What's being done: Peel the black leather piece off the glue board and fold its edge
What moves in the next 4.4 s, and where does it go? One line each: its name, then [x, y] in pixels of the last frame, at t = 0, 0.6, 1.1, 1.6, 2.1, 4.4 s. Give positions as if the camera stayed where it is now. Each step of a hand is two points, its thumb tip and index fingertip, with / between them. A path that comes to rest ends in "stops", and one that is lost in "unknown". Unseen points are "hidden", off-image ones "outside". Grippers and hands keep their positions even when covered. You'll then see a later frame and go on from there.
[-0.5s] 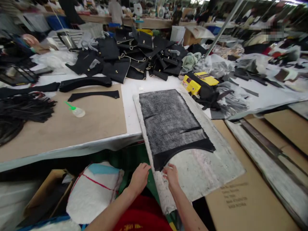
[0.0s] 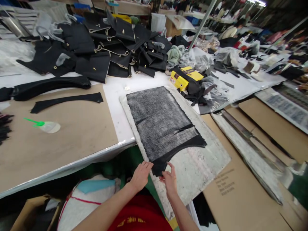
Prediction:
curved black leather piece: [179, 148] [179, 149] [182, 147] [188, 146] [206, 140] [133, 112]
left hand: [147, 171]/[155, 166] [153, 176]/[160, 169] [159, 172]/[163, 166] [163, 163]/[167, 158] [179, 151]/[183, 148] [96, 97]/[103, 102]
right hand: [163, 172]/[166, 164] [163, 162]/[163, 162] [177, 155]/[177, 155] [219, 144]/[218, 150] [249, 133]/[246, 134] [98, 100]/[91, 96]

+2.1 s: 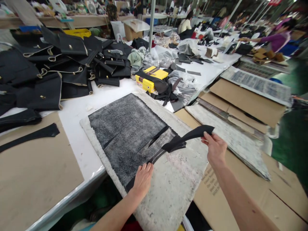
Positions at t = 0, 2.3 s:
curved black leather piece: [182, 139] [90, 139]
left hand: [147, 172]/[153, 165] outside/[10, 155]
right hand: [205, 132]/[205, 133] outside

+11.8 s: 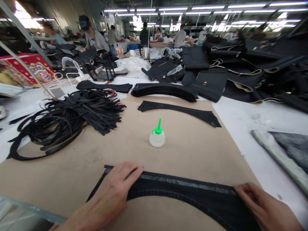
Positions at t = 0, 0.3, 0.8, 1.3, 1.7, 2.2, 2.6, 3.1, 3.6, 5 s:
curved black leather piece: [166, 187] [179, 188] [174, 191] [175, 192] [171, 193] [154, 193] [147, 193] [158, 197] [160, 198] [173, 192]
left hand: [124, 176]/[141, 170] [141, 185]/[164, 179] [148, 187]/[164, 181] [147, 189]/[164, 182] [149, 194]/[163, 184] [123, 190]/[133, 180] [85, 176]/[100, 171] [97, 175]/[100, 177] [97, 178]/[102, 181] [104, 192]/[122, 181]

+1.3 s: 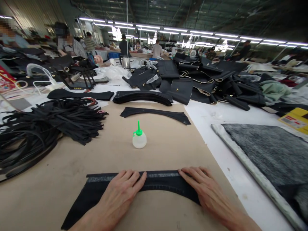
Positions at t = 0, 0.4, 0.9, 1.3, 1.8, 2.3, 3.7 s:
curved black leather piece: [155, 180] [151, 182] [137, 185] [130, 186] [140, 186] [141, 186] [153, 181]
left hand: [131, 185]/[146, 175] [133, 187]/[145, 176] [108, 190]/[118, 178] [66, 184]/[83, 177] [80, 181]/[84, 183] [80, 183]/[85, 186] [89, 196]/[106, 182]

